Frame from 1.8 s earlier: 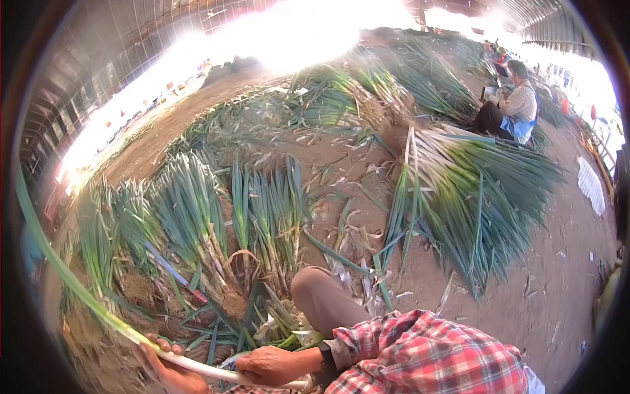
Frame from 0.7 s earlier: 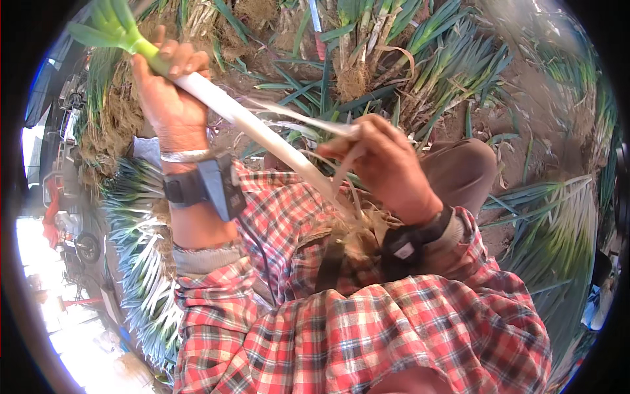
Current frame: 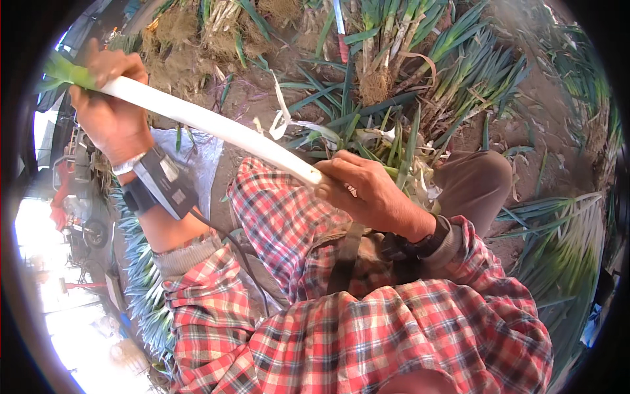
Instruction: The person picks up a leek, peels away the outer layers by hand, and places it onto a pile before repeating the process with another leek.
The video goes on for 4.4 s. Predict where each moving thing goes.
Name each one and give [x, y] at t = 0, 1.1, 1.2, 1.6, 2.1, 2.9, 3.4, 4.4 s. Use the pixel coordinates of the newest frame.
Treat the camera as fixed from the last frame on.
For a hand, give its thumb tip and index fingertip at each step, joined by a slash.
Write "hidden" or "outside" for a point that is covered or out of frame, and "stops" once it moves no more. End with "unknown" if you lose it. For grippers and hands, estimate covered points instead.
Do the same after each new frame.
slender leek: [162, 104] [288, 52] [284, 56] [255, 69] [241, 86] [180, 115] [197, 117] [189, 133]
left hand: [86, 70]/[101, 39] [209, 6]/outside [213, 9]/outside [181, 7]/outside [142, 20]/[164, 11] [69, 107]/[92, 82] [75, 98]/[95, 76] [48, 136]/[71, 115]
right hand: [320, 197]/[319, 181] [393, 168]/[400, 163] [391, 168]/[397, 164] [367, 172]/[367, 178] [424, 130]/[418, 142] [358, 158]/[360, 144] [357, 175]/[365, 166] [356, 181]/[354, 170]

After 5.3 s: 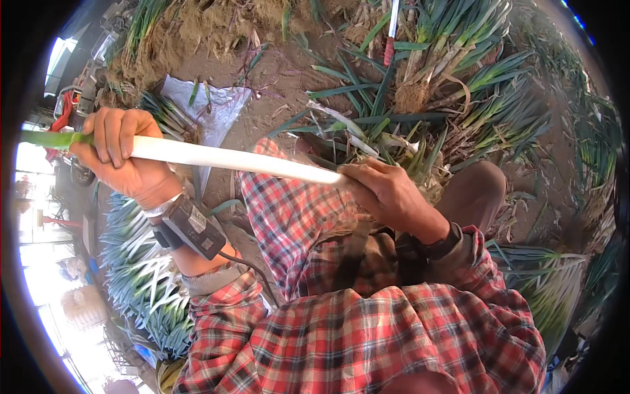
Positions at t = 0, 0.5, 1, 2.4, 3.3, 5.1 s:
slender leek: [167, 151] [162, 190] [162, 185] hidden hidden hidden
thick leek with broad green leaves: [472, 84] [472, 84] [472, 84] [472, 84] [473, 89] [410, 47]
left hand: [71, 140]/[88, 137] [75, 192]/[89, 190] [93, 197]/[102, 186] [361, 81]/[361, 80] [444, 62]/[439, 62] outside/[332, 3]
right hand: [352, 190]/[344, 169] [333, 174]/[332, 170] [332, 199]/[319, 178] [452, 111]/[448, 112] [439, 121]/[443, 116] [412, 150]/[406, 122]

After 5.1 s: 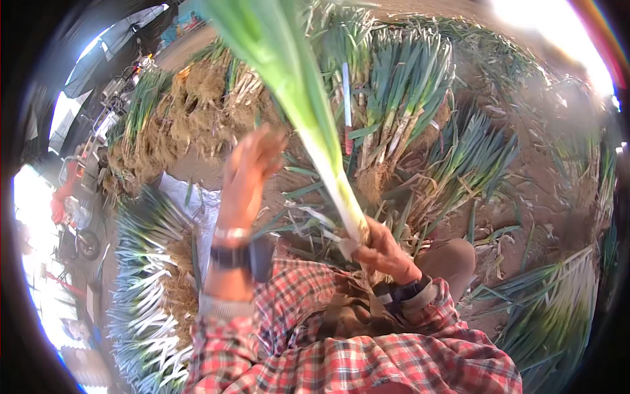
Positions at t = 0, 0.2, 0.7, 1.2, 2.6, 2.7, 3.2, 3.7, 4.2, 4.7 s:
thick leek with broad green leaves: [327, 163] [271, 174] [271, 184] [312, 196] [288, 185] [289, 180] [285, 195] [278, 206] [279, 191] [293, 188]
left hand: [248, 137]/[270, 135] [233, 109]/[263, 107] [244, 130]/[274, 123] [285, 150]/[299, 143] [251, 147]/[269, 136] [257, 148]/[272, 136] [277, 142]/[273, 130] [264, 158]/[268, 153] [249, 151]/[268, 145] [287, 145]/[281, 144]
right hand: [348, 243]/[342, 220] [341, 272]/[325, 220] [290, 211]/[304, 208] [342, 207]/[330, 197] [315, 231]/[319, 219] [315, 233]/[322, 224] [300, 237]/[309, 227] [306, 264]/[312, 258] [311, 234]/[313, 225] [312, 215]/[318, 201]

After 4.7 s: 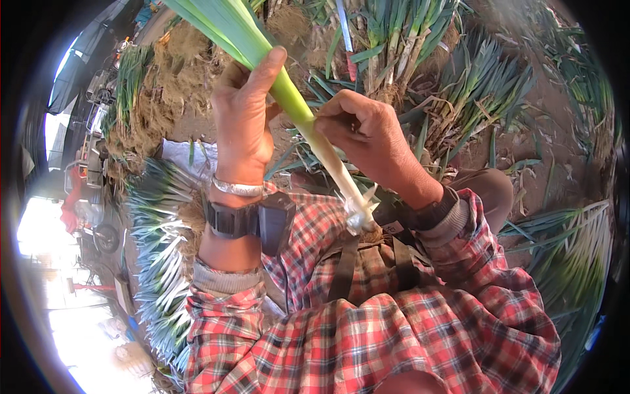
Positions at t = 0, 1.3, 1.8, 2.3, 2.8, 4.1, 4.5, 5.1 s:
thick leek with broad green leaves: [293, 106] [178, 123] [173, 146] [192, 160] [248, 141] [243, 132] [236, 146] [245, 144]
left hand: [278, 53]/[272, 57] [93, 86]/[117, 72] [45, 135]/[87, 66] [43, 136]/[83, 89] [102, 79]/[172, 28] [102, 75]/[147, 41] [78, 115]/[122, 36] [146, 101]/[163, 100]
right hand: [322, 136]/[327, 119] [413, 201]/[413, 196] [318, 193]/[312, 172] [337, 191]/[342, 183] [350, 205]/[356, 197] [371, 196]/[369, 182] [366, 197]/[369, 193] [409, 134]/[395, 143]

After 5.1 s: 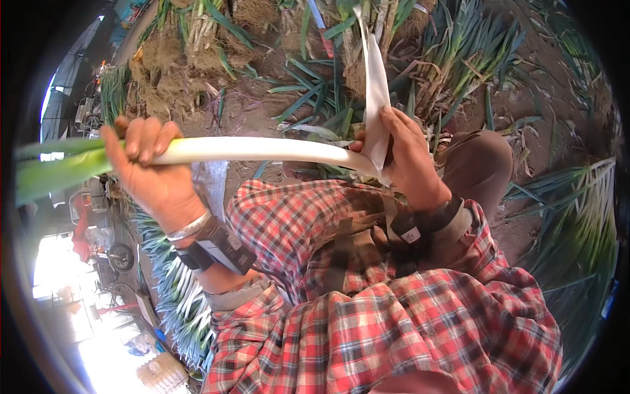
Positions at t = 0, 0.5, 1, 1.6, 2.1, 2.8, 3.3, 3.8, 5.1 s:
thick leek with broad green leaves: [202, 150] [199, 170] [148, 183] [156, 182] [147, 169] [151, 184] [156, 190] [183, 179] [169, 196]
left hand: [105, 133]/[121, 127] [101, 167]/[114, 177] [47, 202]/[47, 179] [51, 192]/[58, 191] [46, 190]/[53, 194] [34, 222]/[36, 214] [38, 234]/[35, 228] [76, 178]/[90, 182] [51, 182]/[67, 197]
right hand: [385, 106]/[372, 118] [447, 115]/[438, 118] [304, 181]/[282, 182] [349, 162]/[349, 159] [320, 170]/[314, 150] [333, 179]/[331, 165] [343, 171]/[340, 158] [345, 152]/[344, 144] [339, 192]/[337, 178]

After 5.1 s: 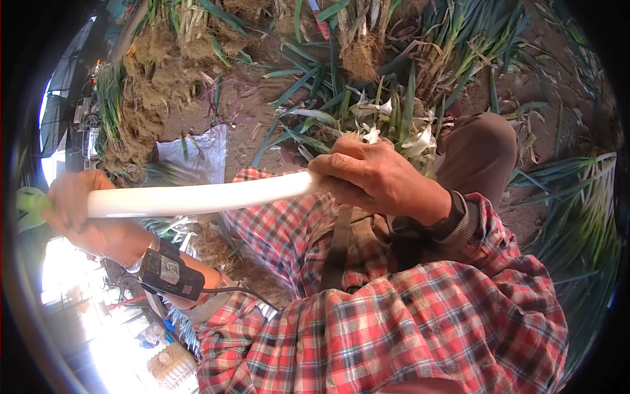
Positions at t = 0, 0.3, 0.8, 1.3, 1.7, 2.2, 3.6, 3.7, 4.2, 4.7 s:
thick leek with broad green leaves: [148, 202] [151, 205] [151, 210] [158, 236] [155, 247] [161, 195] [138, 202] [141, 205] [123, 213] [137, 222]
left hand: [43, 200]/[59, 211] [39, 204]/[53, 216] [43, 207]/[51, 213] [54, 277]/[58, 268] [62, 300]/[69, 290] [58, 205]/[71, 217] [52, 229]/[50, 211] [53, 236]/[50, 215] [63, 235]/[60, 226] [125, 241]/[125, 222]
right hand: [327, 184]/[324, 169] [328, 190]/[332, 176] [326, 205]/[309, 183] [360, 144]/[369, 144] [317, 173]/[325, 168] [351, 159]/[342, 140] [326, 183]/[319, 166] [327, 183]/[320, 167] [367, 138]/[368, 128] [305, 230]/[304, 209]

